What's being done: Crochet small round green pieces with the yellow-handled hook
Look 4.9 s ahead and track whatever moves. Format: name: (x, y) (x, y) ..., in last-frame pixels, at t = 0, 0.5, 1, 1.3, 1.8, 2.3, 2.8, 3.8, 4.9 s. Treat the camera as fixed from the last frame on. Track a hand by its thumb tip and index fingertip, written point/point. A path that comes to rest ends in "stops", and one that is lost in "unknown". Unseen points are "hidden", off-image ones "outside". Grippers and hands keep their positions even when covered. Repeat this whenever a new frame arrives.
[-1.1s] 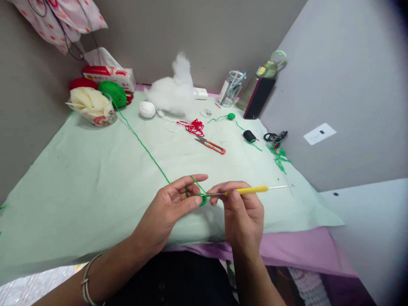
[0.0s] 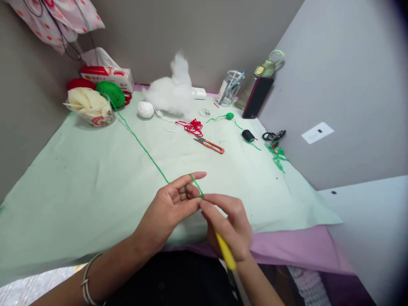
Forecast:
yellow-handled crochet hook: (226, 251) (247, 211) (244, 204) (245, 190) (243, 238) (243, 208) (252, 203) (237, 234) (247, 206)
right hand: (208, 211)/(197, 203) (215, 199)/(206, 194) (218, 195)/(210, 193) (230, 189)/(219, 191) (211, 213)/(201, 203) (216, 195)/(207, 193) (225, 194)/(216, 194) (211, 209)/(201, 199) (220, 195)/(211, 193)

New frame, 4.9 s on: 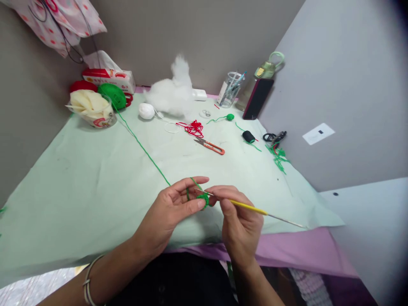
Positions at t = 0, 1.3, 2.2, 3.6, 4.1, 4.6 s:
yellow-handled crochet hook: (247, 207) (228, 233) (255, 198) (244, 223) (248, 196) (255, 231)
left hand: (210, 198)/(209, 181) (208, 193)/(206, 175) (204, 193)/(207, 179) (204, 191)/(209, 183) (206, 196)/(207, 179) (202, 194)/(203, 178)
right hand: (221, 196)/(212, 195) (206, 206)/(198, 196) (233, 194)/(220, 193) (219, 203)/(210, 195) (227, 192)/(216, 192) (225, 214)/(213, 205)

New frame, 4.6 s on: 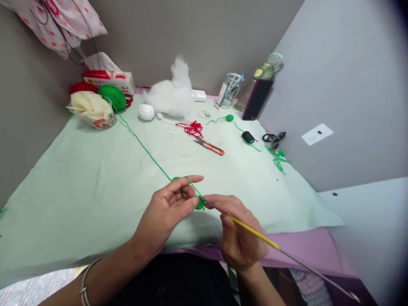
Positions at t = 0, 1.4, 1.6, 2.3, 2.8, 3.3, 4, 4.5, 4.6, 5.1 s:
yellow-handled crochet hook: (254, 231) (248, 211) (226, 235) (248, 203) (242, 216) (248, 195) (224, 251) (228, 240) (230, 234) (239, 196)
left hand: (202, 195)/(203, 179) (207, 196)/(205, 175) (207, 193)/(209, 177) (204, 194)/(206, 174) (209, 201)/(209, 182) (201, 197)/(206, 183) (204, 196)/(207, 179) stops
right hand: (224, 215)/(212, 206) (218, 200)/(208, 197) (208, 206)/(200, 198) (225, 195)/(216, 194) (214, 201)/(205, 196) (233, 194)/(220, 197) (210, 215)/(197, 207) (206, 208)/(197, 200) (209, 207)/(200, 199) (215, 189)/(208, 188)

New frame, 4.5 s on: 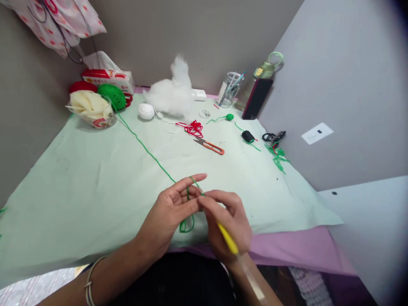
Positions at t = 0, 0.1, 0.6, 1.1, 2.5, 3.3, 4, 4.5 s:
yellow-handled crochet hook: (228, 239) (231, 233) (240, 195) (203, 120) (177, 155) (169, 135) stops
small green crochet piece with trailing yarn: (201, 197) (199, 205) (200, 195) (174, 142) (166, 145) (177, 149) (174, 151) (176, 153)
left hand: (208, 196)/(207, 176) (205, 192)/(208, 178) (206, 195)/(205, 178) (181, 135)/(175, 137) (175, 143)/(171, 145) (165, 150)/(164, 140) (178, 155)/(179, 155) (176, 157)/(175, 159)
right hand: (207, 207)/(197, 199) (210, 206)/(200, 198) (215, 189)/(208, 187) (169, 137)/(180, 134) (176, 132)/(180, 143) (180, 135)/(187, 143) (178, 138)/(185, 146) (178, 140)/(188, 147)

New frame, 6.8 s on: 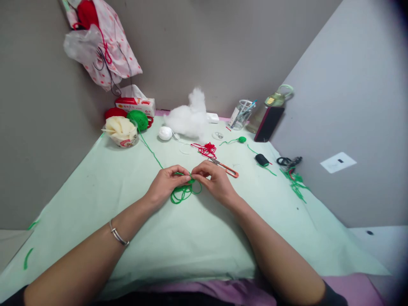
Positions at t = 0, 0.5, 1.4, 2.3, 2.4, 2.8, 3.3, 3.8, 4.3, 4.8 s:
orange thread snips: (225, 168) (225, 168) (225, 168) (225, 168) (225, 168) (220, 164) (215, 161) (198, 175) (223, 159) (233, 159)
left hand: (195, 176)/(188, 176) (195, 176)/(191, 178) (193, 176)/(187, 179) (195, 177)/(186, 175) (194, 177)/(185, 175) (192, 175)/(182, 174) (189, 173)/(181, 172) (191, 174)/(183, 174) stops
right hand: (192, 175)/(192, 178) (191, 179)/(190, 180) (196, 177)/(194, 180) (194, 180)/(193, 183) (196, 180)/(196, 182) (211, 166)/(211, 163) (214, 158)/(212, 169) (193, 175)/(200, 186) (217, 160)/(214, 160) (198, 168)/(193, 168)

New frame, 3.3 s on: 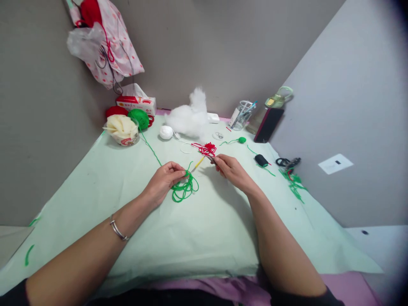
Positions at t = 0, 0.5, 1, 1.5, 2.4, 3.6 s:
yellow-handled crochet hook: (199, 162) (199, 162) (199, 162) (197, 166) (193, 174) (227, 154)
small green crochet piece with trailing yarn: (188, 175) (189, 175) (189, 177) (190, 177) (187, 168) (202, 161)
orange thread snips: (216, 161) (199, 174) (223, 159) (233, 159) stops
left hand: (190, 172)/(182, 171) (192, 174)/(184, 173) (193, 174)/(185, 173) (194, 174)/(186, 173) (192, 167)/(186, 173) (136, 124)/(135, 121)
right hand: (215, 158)/(213, 168) (194, 174)/(200, 185) (218, 159)/(215, 160) (199, 167)/(194, 167) (190, 175)/(187, 179) (206, 156)/(202, 161)

